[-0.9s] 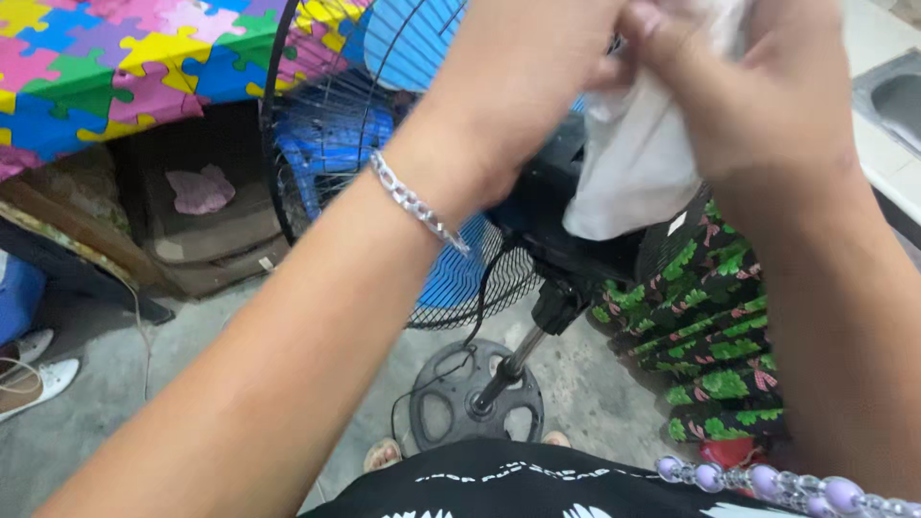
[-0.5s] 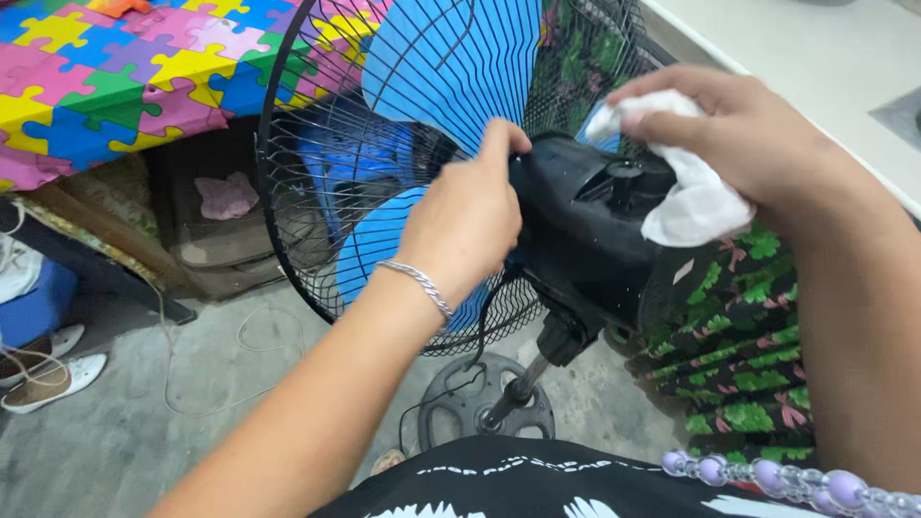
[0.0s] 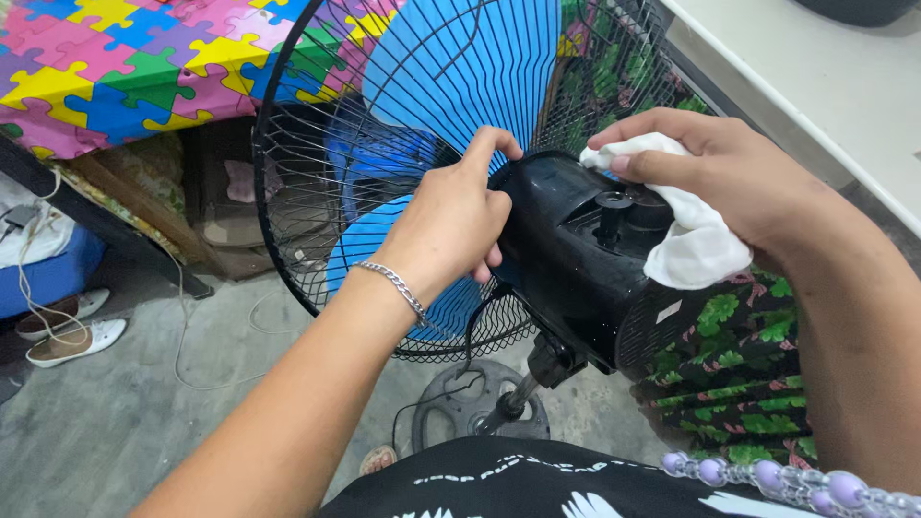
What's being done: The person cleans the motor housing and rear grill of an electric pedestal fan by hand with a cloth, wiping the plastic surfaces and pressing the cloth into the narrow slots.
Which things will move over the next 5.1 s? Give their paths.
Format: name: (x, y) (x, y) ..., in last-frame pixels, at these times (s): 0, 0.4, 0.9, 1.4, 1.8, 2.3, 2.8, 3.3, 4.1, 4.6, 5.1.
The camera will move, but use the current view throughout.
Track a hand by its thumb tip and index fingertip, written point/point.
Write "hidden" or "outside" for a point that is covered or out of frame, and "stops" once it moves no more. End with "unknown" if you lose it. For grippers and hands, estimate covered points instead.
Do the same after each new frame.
white cloth: (688, 223) (694, 226) (696, 224) (668, 180) (663, 169) (657, 172) (649, 173) (641, 164) (701, 318) (666, 300) (648, 279)
black pedestal fan with blue blades: (547, 216) (553, 220) (552, 220) (551, 218) (532, 208) (541, 214) (546, 214) (542, 206) (548, 213) (554, 246) (513, 235)
left hand: (493, 203)/(513, 159) (503, 200)/(514, 163) (494, 200)/(515, 161) (503, 205)/(522, 176) (482, 207)/(504, 173) (487, 210)/(506, 175) (490, 212)/(508, 175) (484, 210)/(500, 173) (492, 208)/(505, 159) (560, 219)/(585, 192) (564, 226)/(552, 174)
right hand: (624, 170)/(604, 154) (624, 172)/(602, 155) (627, 166)/(604, 152) (556, 131)/(542, 117) (575, 142)/(593, 119) (580, 148)/(599, 138) (577, 141)/(591, 129) (599, 169)/(608, 181) (748, 242)/(704, 242) (672, 262)/(684, 243) (675, 193)/(669, 163)

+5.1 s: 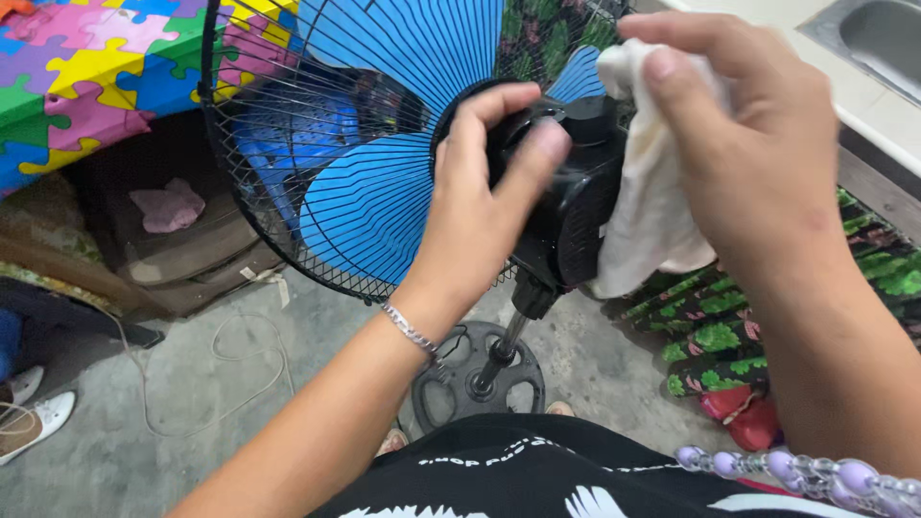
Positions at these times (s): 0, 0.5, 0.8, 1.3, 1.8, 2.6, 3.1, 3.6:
white cloth: (648, 180) (645, 201) (645, 196) (649, 193) (650, 195) stops
black pedestal fan with blue blades: (511, 158) (523, 177) stops
left hand: (554, 144)/(526, 96) (534, 108)/(540, 128) (519, 110)/(519, 126) (533, 102)/(536, 124) (533, 109)/(523, 123) (553, 120)/(523, 124) (560, 118)/(534, 126) (561, 118)/(541, 126)
right hand: (661, 80)/(646, 53) (611, 118)/(616, 78) stops

